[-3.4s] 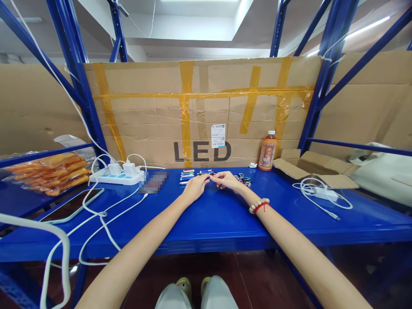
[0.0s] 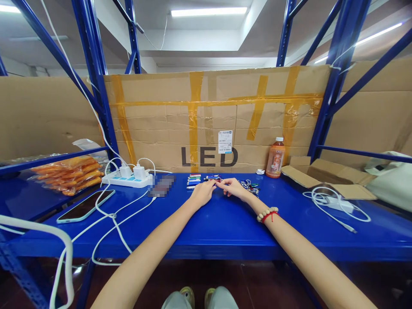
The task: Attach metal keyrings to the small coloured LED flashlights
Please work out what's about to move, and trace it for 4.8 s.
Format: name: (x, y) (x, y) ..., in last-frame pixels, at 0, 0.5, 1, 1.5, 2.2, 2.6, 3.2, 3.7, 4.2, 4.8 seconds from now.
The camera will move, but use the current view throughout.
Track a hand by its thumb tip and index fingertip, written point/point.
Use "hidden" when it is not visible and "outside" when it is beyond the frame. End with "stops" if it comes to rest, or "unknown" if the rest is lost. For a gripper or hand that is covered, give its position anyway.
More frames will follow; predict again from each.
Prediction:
right hand: (214, 185)/(220, 189) (214, 186)/(220, 189) (213, 186)/(220, 190) (213, 184)/(216, 193) (213, 183)/(215, 194) (214, 184)/(215, 194) (215, 183)/(214, 181) (218, 185)/(217, 184) stops

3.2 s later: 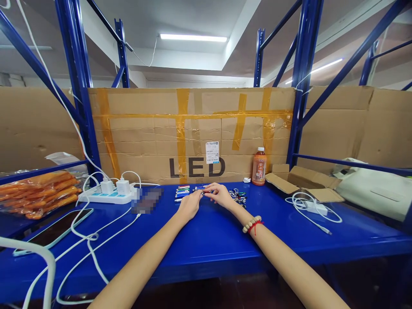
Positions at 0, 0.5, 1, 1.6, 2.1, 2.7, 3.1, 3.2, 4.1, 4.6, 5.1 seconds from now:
right hand: (203, 194)/(202, 192) (206, 197)/(205, 195) (205, 197)/(206, 195) (205, 198)/(205, 196) (206, 197)/(206, 195) (206, 198)/(207, 197) (205, 200)/(209, 199) (205, 199)/(209, 198) (205, 193)/(206, 195) (204, 193)/(206, 195) (206, 195)/(204, 192)

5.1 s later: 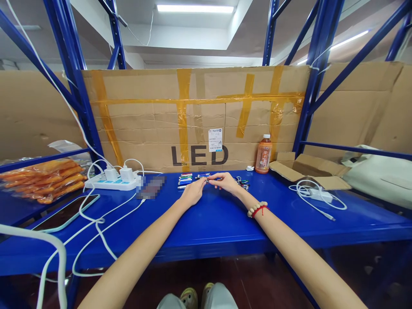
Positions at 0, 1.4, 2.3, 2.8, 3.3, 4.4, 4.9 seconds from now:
metal keyring: hidden hidden hidden hidden hidden (221, 178) (210, 187)
left hand: (206, 182)/(209, 182) (207, 184)/(206, 184) (213, 188)/(213, 185) (213, 188)/(213, 186) (214, 188)/(213, 186) (212, 186)/(212, 184) (205, 181)/(203, 179)
right hand: (208, 182)/(207, 180) (205, 181)/(210, 184) (237, 177)/(240, 178) (236, 187)/(245, 187) (233, 187)/(238, 185) (225, 181)/(222, 179) (214, 190)/(209, 188)

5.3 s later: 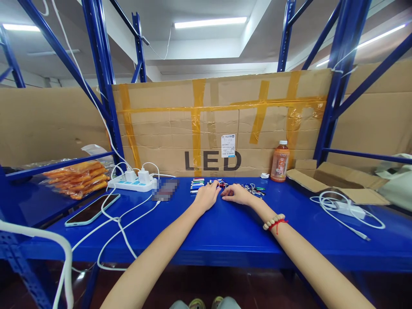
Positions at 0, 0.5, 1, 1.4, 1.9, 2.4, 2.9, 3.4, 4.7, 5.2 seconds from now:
metal keyring: (222, 194) (222, 198) (224, 192) (223, 194) (224, 189) (224, 188) (224, 189) (223, 191) (222, 185) (223, 186)
right hand: (223, 198)/(221, 197) (220, 200)/(224, 201) (221, 191)/(225, 199) (222, 195)/(225, 200) (223, 191)/(224, 191) (226, 193)/(223, 191) (225, 193)/(222, 191) (223, 195)/(221, 195) (222, 188)/(219, 184) (222, 188)/(219, 186)

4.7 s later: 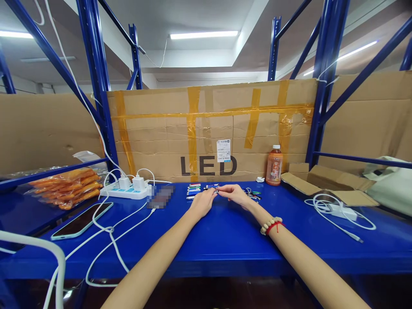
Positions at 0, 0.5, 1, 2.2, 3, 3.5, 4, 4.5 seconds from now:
right hand: (218, 193)/(215, 189) (218, 193)/(215, 191) (217, 191)/(216, 190) (219, 193)/(217, 191) stops

